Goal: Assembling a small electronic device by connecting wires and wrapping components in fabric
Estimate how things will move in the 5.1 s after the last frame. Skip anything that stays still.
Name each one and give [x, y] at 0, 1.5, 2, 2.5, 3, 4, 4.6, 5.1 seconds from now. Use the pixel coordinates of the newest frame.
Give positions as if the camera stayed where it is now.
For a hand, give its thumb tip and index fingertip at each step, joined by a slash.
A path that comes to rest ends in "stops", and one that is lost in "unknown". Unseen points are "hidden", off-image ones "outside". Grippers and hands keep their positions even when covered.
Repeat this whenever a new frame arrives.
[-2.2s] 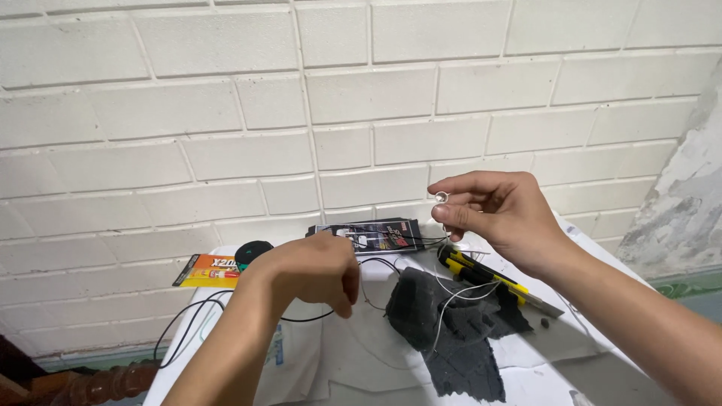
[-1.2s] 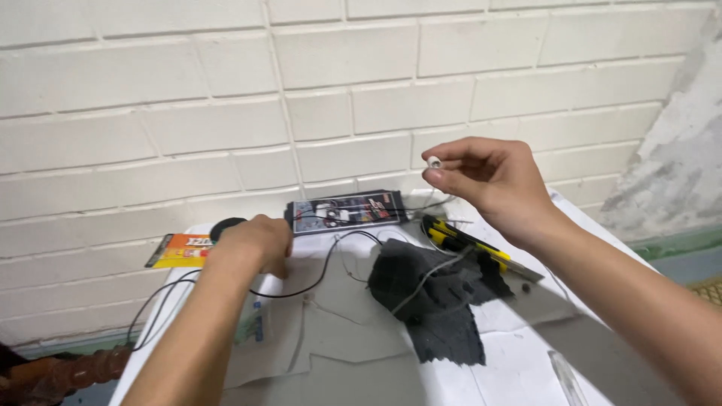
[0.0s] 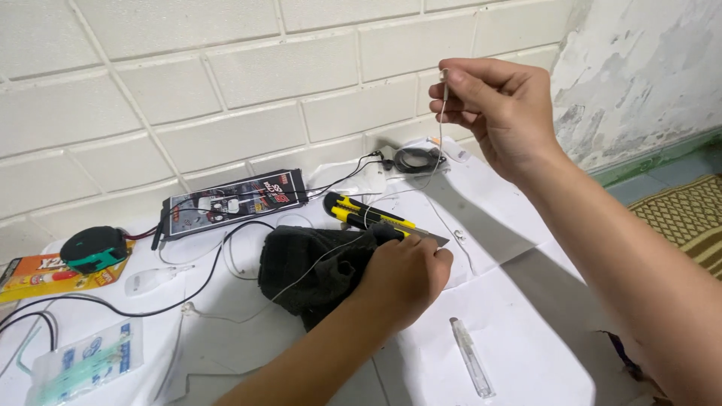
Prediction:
white wired earphones: [441, 141] [464, 140] [431, 154] [336, 221] [342, 232] [357, 244] stops
black fabric piece: [316, 268] [316, 268] [316, 268] [334, 292] [314, 330] [342, 327] [334, 343] [334, 343]
left hand: [396, 281]/[425, 277] [460, 208]/[466, 216] [248, 223]/[253, 244] [279, 293]/[303, 228] [242, 293]/[293, 282] [311, 269]/[312, 275] [315, 275]/[311, 275] [294, 237]/[298, 238]
right hand: [450, 75]/[442, 69] [477, 100]/[478, 92] [433, 113]/[433, 107] [323, 177]/[317, 170] [328, 180]/[326, 176] [352, 208]/[348, 195] [353, 213]/[346, 201] [356, 214]/[348, 201]

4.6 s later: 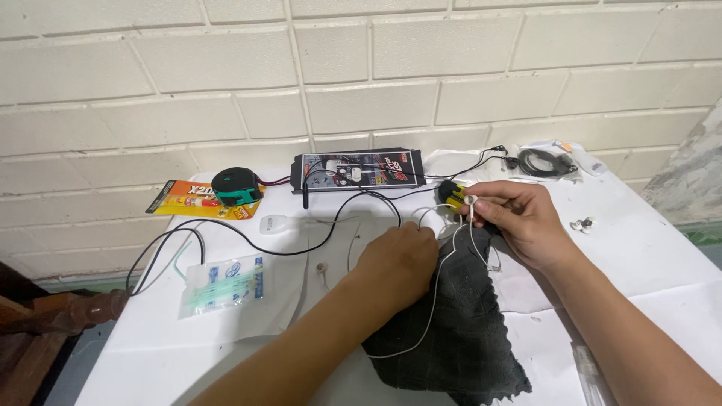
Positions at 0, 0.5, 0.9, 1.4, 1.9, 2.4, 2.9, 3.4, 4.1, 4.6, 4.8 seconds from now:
white wired earphones: [469, 231] [471, 234] [473, 232] [461, 237] [461, 240] [460, 238] [453, 248] [456, 252] stops
left hand: [422, 255]/[416, 255] [425, 214]/[428, 216] [406, 201]/[411, 209] [453, 191]/[450, 190] [444, 197]/[444, 198] [450, 195]/[443, 196] [339, 200]/[348, 208] [325, 209]/[321, 221] [311, 194]/[321, 214] [253, 223]/[224, 236] [201, 307]/[225, 297]
right hand: [474, 204]/[467, 190] [481, 205]/[472, 190] [480, 203]/[469, 189] [469, 215]/[449, 198] [469, 218]/[452, 196] [467, 210]/[451, 194] [464, 223]/[451, 209] [466, 229]/[453, 215] stops

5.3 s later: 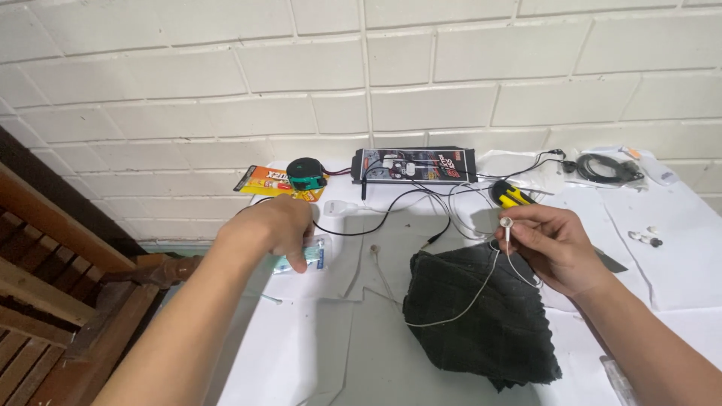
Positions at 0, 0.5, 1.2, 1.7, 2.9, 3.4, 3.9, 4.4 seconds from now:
white wired earphones: [504, 248] [496, 254] [495, 253] [491, 270] stops
clear plastic packet of green swabs: [300, 256] [299, 277] [320, 269] [406, 206] [424, 209] [422, 212] [435, 230] [434, 229]
left hand: [296, 274]/[301, 245] [313, 249]/[308, 244] [306, 258]/[308, 243] [380, 208]/[373, 183] [396, 212]/[378, 208] [396, 228]/[389, 205] [405, 212]/[396, 200] [400, 244]/[397, 217]
right hand: [516, 231]/[502, 216] [502, 238]/[490, 220] [501, 235]/[492, 219] [480, 232]/[465, 209] [420, 216]/[396, 181] [419, 228]/[397, 191] [427, 246]/[406, 205] [429, 245]/[402, 201]

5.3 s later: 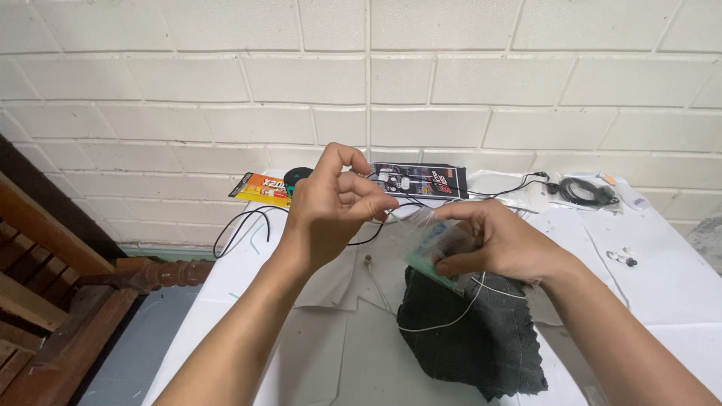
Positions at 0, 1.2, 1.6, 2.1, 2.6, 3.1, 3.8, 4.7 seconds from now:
white wired earphones: [482, 285] [482, 285] [482, 285] [482, 285] [482, 285] [482, 285] [487, 274] [481, 250]
clear plastic packet of green swabs: [435, 248] [434, 261] [440, 254] [424, 243] [358, 244] [298, 245] stops
thin cotton swab: hidden hidden [405, 226] [386, 196] [370, 197] [369, 194] [487, 211] [462, 209]
left hand: [393, 202]/[366, 174] [410, 253]/[400, 233] [412, 241]/[406, 214] [394, 205]/[391, 188] [365, 178]/[379, 181] [360, 160]/[363, 166] [501, 210]/[495, 215] [457, 217]/[456, 205]
right hand: [434, 276]/[409, 227] [434, 281]/[410, 234] [433, 272]/[411, 226] [416, 265]/[403, 226] [270, 272]/[278, 245] [474, 246]/[473, 238] [464, 261]/[464, 255] [463, 237]/[456, 213]

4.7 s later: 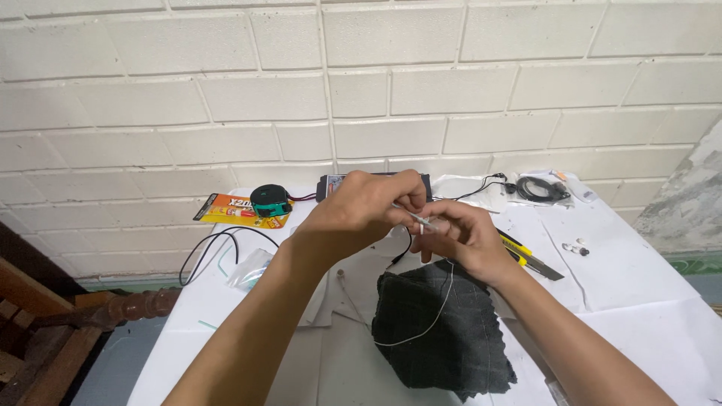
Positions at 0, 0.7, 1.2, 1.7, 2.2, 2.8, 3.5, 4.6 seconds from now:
white wired earphones: [442, 255] [444, 252] [442, 252] [441, 244] [442, 239] [441, 241] stops
left hand: [414, 226]/[411, 214] [400, 207]/[394, 203] [411, 216]/[402, 201] [405, 203]/[398, 204] [422, 204]/[410, 209] [421, 205]/[408, 214] [415, 205]/[411, 210] [420, 210]/[422, 209]
right hand: [424, 243]/[416, 220] [426, 218]/[421, 218] [431, 213]/[424, 215] [432, 222]/[426, 197] [432, 220]/[437, 196] [430, 218]/[433, 198] [433, 213]/[434, 197] [436, 215]/[437, 200]

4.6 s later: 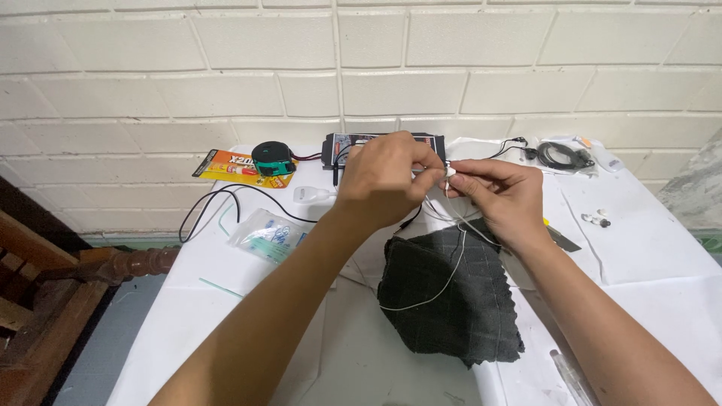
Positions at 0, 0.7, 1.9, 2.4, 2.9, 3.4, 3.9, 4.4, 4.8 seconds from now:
left hand: [436, 172]/[438, 171] [434, 173]/[435, 172] [442, 168]/[443, 166] [441, 164]/[441, 166] [444, 170]/[443, 174] [450, 172]/[450, 178] stops

